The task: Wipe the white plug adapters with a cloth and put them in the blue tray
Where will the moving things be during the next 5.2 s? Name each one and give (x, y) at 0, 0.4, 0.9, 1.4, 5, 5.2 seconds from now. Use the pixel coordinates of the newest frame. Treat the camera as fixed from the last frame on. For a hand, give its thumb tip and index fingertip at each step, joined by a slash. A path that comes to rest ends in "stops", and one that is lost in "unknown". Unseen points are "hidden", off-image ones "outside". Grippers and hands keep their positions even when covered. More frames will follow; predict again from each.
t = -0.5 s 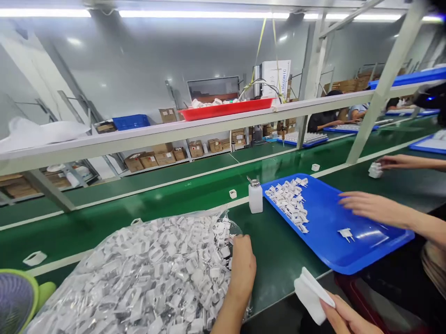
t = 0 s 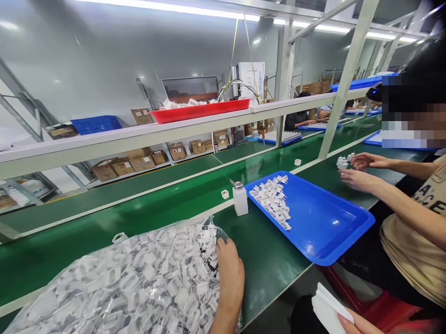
white wiping cloth: hidden hidden (268, 264) (267, 261) (316, 305) (314, 306)
white plug adapter: hidden (269, 267) (261, 267) (263, 270) (309, 319) (306, 312)
left hand: (224, 260)/(233, 247) (259, 273)/(273, 262) (257, 270)/(264, 260) (254, 276)/(264, 260) (306, 309)/(310, 313) (310, 315)/(301, 309)

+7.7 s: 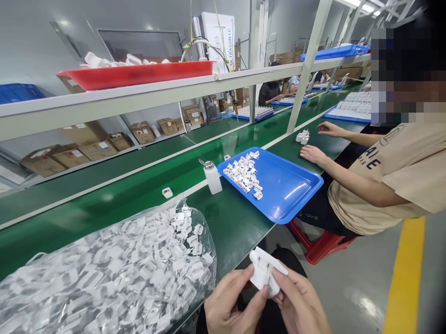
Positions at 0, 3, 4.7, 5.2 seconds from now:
white wiping cloth: (270, 266) hidden (261, 257) (266, 263)
white plug adapter: (260, 276) (278, 201) stops
white plug adapter: hidden (240, 238) hidden (266, 264)
left hand: (262, 286)/(253, 268) (240, 240)/(239, 230) (265, 258)/(257, 247) (276, 273)/(263, 260)

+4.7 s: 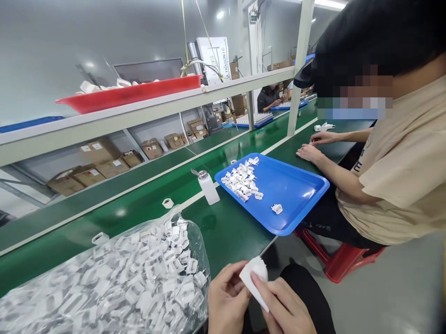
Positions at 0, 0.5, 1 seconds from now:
white wiping cloth: (255, 279) (258, 287) (263, 297)
left hand: (259, 280)/(251, 266) (266, 303)/(255, 284) (256, 295)/(265, 302)

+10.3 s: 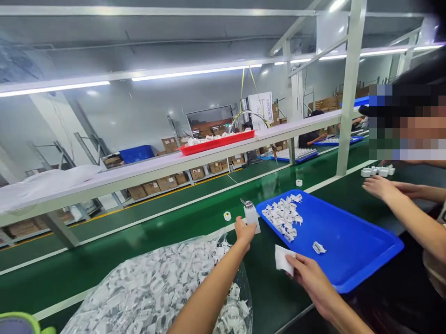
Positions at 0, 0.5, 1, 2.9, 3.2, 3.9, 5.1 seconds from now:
white wiping cloth: (284, 259) (276, 226) (275, 212) (282, 259) (284, 269) (284, 269) (271, 282)
small plastic dispenser bottle with metal cap: (252, 218) (254, 207) (254, 200) (253, 216) (256, 219) stops
left hand: (254, 220)/(246, 216) (259, 211)/(256, 207) (252, 208)/(260, 192) (258, 212)/(252, 208) (258, 217)/(250, 211) (240, 288)/(246, 297) (266, 295)/(272, 294)
right hand: (283, 253)/(281, 256) (275, 214)/(273, 215) (278, 199)/(274, 200) (284, 248)/(279, 248) (283, 261)/(282, 258) (287, 265)/(290, 282) (281, 296)/(265, 279)

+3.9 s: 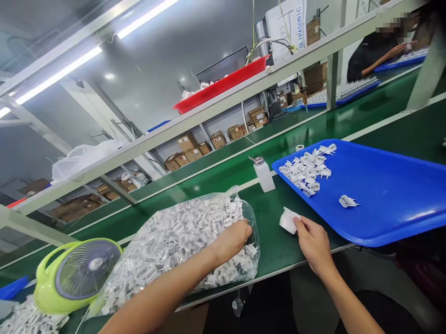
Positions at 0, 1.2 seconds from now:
white wiping cloth: (289, 220) (274, 231)
left hand: (242, 234)/(246, 241) (269, 241)/(274, 240)
right hand: (293, 217)/(295, 231) (282, 242)/(267, 228)

